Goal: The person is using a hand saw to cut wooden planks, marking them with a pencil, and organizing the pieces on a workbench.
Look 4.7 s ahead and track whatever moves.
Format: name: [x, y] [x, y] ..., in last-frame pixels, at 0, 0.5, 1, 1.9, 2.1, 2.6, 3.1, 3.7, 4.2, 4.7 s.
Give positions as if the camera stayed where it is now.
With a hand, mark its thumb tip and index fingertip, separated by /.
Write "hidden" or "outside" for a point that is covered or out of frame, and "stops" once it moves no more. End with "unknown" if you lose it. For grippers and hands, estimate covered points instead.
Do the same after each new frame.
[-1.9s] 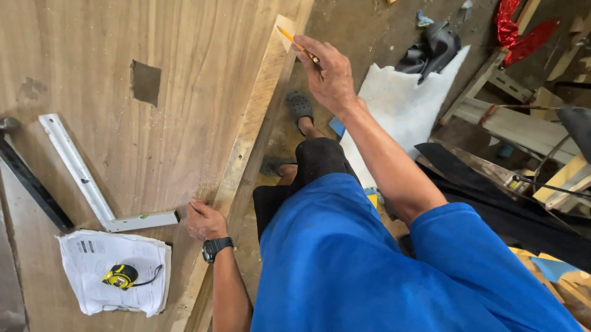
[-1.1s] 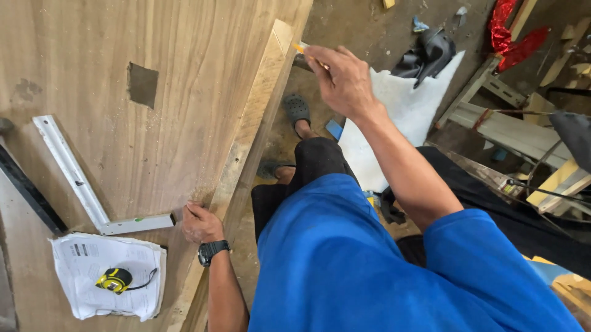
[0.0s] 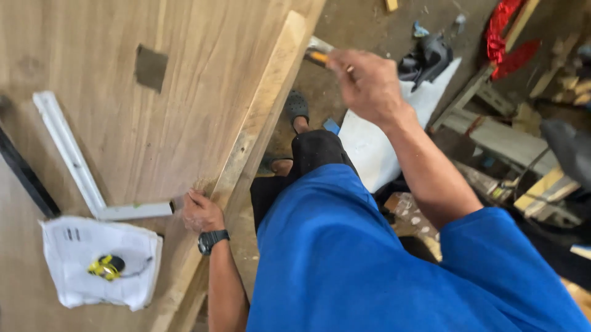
orange pencil: [320, 57] [165, 180] outside [170, 321] [165, 318] [167, 324] hidden hidden hidden [256, 125]
wooden plank with angled ends: [231, 171] [215, 214] [224, 125] [201, 123] [200, 123] [197, 126] [198, 127] [204, 122] [220, 153] [210, 192]
left hand: [190, 192]/[203, 194] [207, 174]/[213, 174] [205, 127]/[205, 132] [194, 164]/[202, 168] [194, 165]/[202, 169] [193, 165]/[204, 174] [189, 171]/[200, 173] [191, 165]/[195, 160] [213, 169]/[206, 168] [233, 173]/[211, 166]
right hand: [330, 64]/[325, 58] [164, 180]/[166, 178] outside [171, 320]/[164, 323] [165, 323]/[165, 313] [170, 325]/[169, 321] outside [153, 321]/[157, 314] [119, 272]/[129, 266] [244, 117]/[251, 121]

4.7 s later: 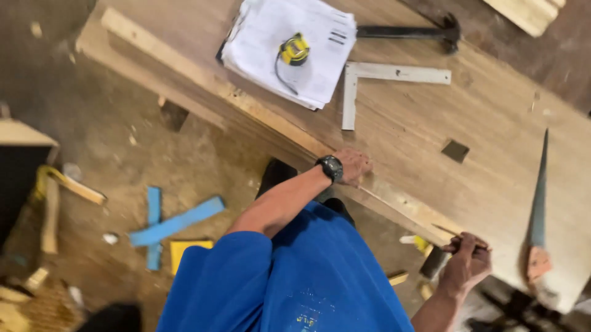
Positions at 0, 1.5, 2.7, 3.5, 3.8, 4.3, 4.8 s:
hand saw with orange handle: [537, 217] [537, 217] [537, 217] [537, 217] [530, 224] outside outside
long pale wooden plank: [125, 26] [310, 152] [331, 161] [355, 179] [367, 180] [422, 206] [468, 224]
wooden plank with angled ends: [309, 143] outside stops
left hand: [358, 184]/[368, 167] [330, 125]/[341, 116] [383, 218]/[379, 215] [442, 240]/[452, 226] [459, 245]/[468, 231] [514, 269]/[521, 254] [562, 284]/[569, 270]
right hand: [469, 232]/[464, 235] [362, 156]/[370, 157] [392, 277]/[390, 272] [514, 295]/[528, 294] [517, 288]/[528, 280] outside outside

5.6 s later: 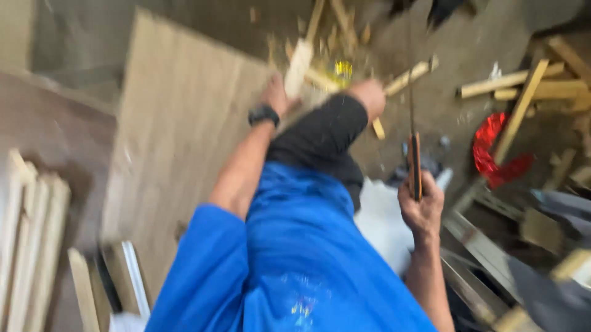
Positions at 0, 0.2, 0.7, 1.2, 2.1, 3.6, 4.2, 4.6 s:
hand saw with orange handle: [413, 120] [379, 129] [301, 46] [294, 33] [299, 46] [305, 60] [289, 25] [292, 31]
long pale wooden plank: [297, 69] [299, 70] [304, 55] [303, 49] [305, 55] [304, 59] [305, 61] [306, 56]
left hand: [302, 103]/[283, 83] [303, 95]/[283, 81] [296, 48]/[297, 59] [295, 41]/[299, 62] [295, 45]/[297, 60] [294, 56]/[294, 70] [297, 54]/[293, 71] [297, 56]/[292, 74]
right hand: [406, 186]/[409, 190] [368, 174]/[371, 176] [323, 119]/[334, 104] [314, 83]/[325, 76] [316, 101]/[320, 88] [322, 120]/[327, 107] [302, 72]/[306, 68] [307, 84]/[314, 83]

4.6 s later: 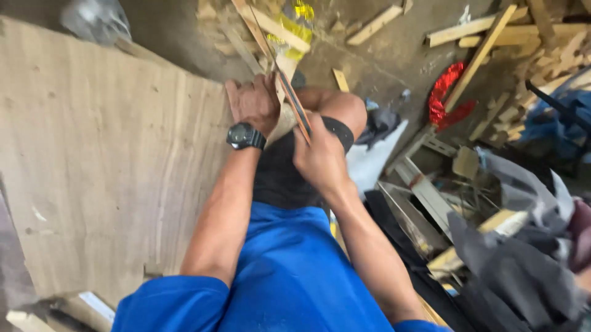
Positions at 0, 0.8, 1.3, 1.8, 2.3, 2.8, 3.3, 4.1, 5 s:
hand saw with orange handle: [276, 67] [295, 110] [280, 73] [268, 59] [271, 64] [292, 97] [274, 59] [292, 102] [277, 76]
right hand: [302, 139]/[310, 134] [313, 171]/[321, 156] [302, 141]/[307, 131] [294, 127]/[301, 119] [293, 123]/[298, 112] [311, 160]/[315, 142] [297, 131]/[303, 113] [311, 161]/[317, 145] [298, 134]/[302, 121]

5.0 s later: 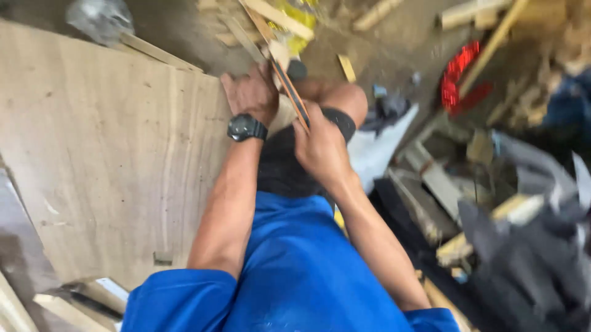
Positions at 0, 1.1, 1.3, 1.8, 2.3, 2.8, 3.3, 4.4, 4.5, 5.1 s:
hand saw with orange handle: [272, 63] [308, 132] [275, 62] [283, 72] [304, 110] [312, 136] [303, 124] [272, 63] [296, 106] [304, 123]
right hand: [294, 123]/[299, 111] [324, 192]/[331, 173] [291, 121]/[295, 107] [303, 146]/[311, 127] [320, 177]/[321, 160] [325, 201]/[328, 185] [320, 185]/[324, 176] [296, 123]/[298, 112] [314, 176]/[316, 158] [319, 184]/[324, 175]

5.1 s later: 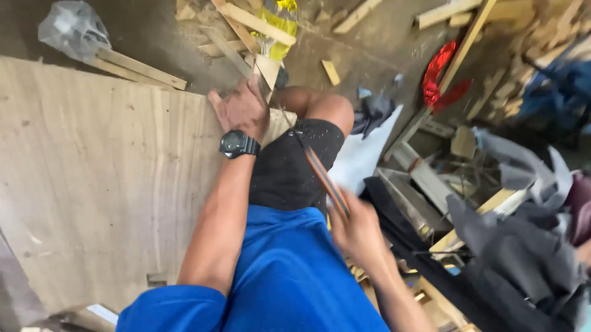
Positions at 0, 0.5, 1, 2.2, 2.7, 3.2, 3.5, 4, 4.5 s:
hand saw with orange handle: [298, 138] [282, 117] [297, 137] [265, 85] [269, 82] [294, 119] [286, 96] [302, 97] [382, 150]
long pale wooden plank: [266, 74] [267, 80] [267, 78] [267, 79] [263, 74] [263, 78] [264, 77] [257, 86] [260, 119]
left hand: [253, 84]/[250, 95] [264, 89]/[253, 93] [262, 86]/[253, 94] [256, 85]/[252, 91] [252, 81]/[247, 92] [253, 80]/[249, 93] [251, 81]/[246, 93] [250, 82]/[246, 92] [257, 82]/[248, 73]
right hand: [320, 197]/[324, 188] [307, 173]/[307, 161] [331, 211]/[330, 188] [292, 147]/[294, 134] [300, 155]/[302, 143] [317, 178]/[317, 162] [308, 148]/[308, 137] [324, 155]/[324, 142] [382, 208]/[382, 204]

